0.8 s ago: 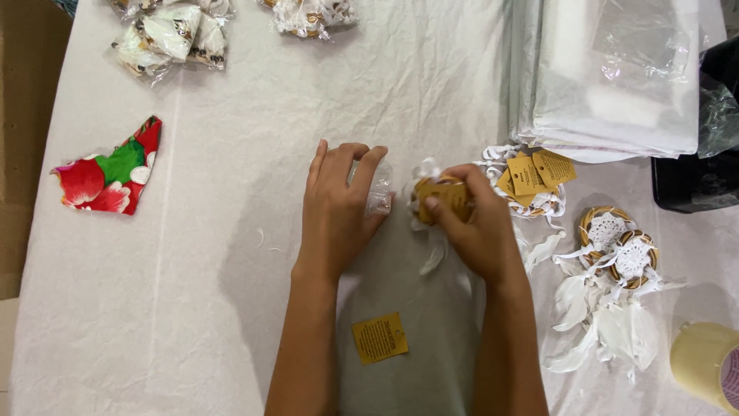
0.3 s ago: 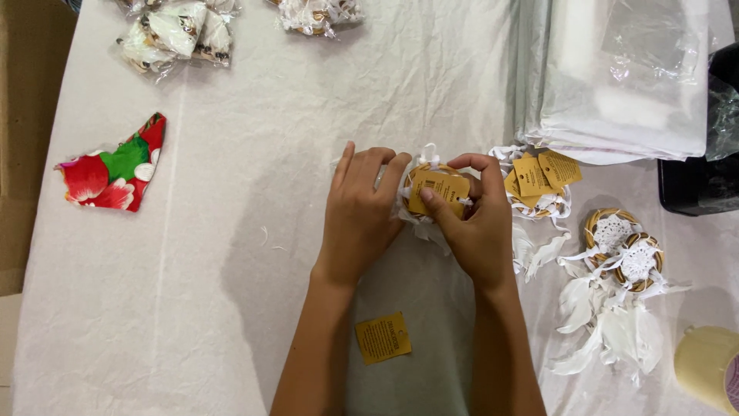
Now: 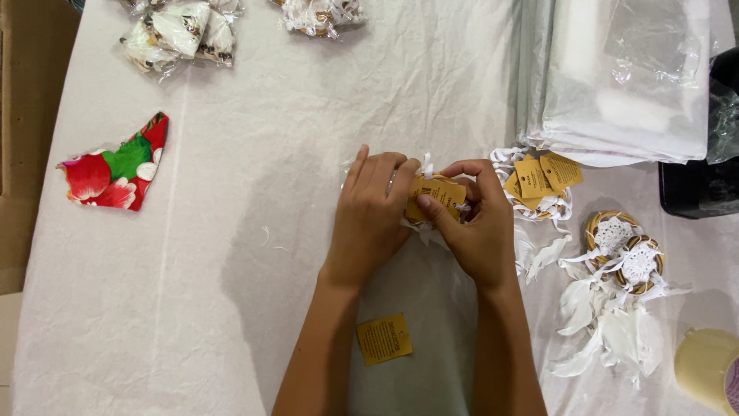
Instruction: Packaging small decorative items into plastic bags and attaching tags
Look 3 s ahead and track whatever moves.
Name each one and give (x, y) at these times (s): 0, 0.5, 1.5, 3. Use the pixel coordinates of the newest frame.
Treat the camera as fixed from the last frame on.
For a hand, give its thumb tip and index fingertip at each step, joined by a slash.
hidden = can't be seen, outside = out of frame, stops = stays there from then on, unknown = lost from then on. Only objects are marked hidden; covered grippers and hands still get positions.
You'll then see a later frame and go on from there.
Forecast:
small dreamcatcher with yellow tag: (433, 200) (458, 188) (454, 190) (433, 191)
small clear plastic bag: (379, 183) (392, 160) (380, 144) (380, 144)
left hand: (413, 193)/(417, 163) (443, 232)/(414, 135) (424, 175)/(428, 153) (412, 174)/(419, 152)
right hand: (421, 198)/(446, 175) (451, 183)/(485, 170) (455, 178)/(488, 171) (443, 190)/(469, 177)

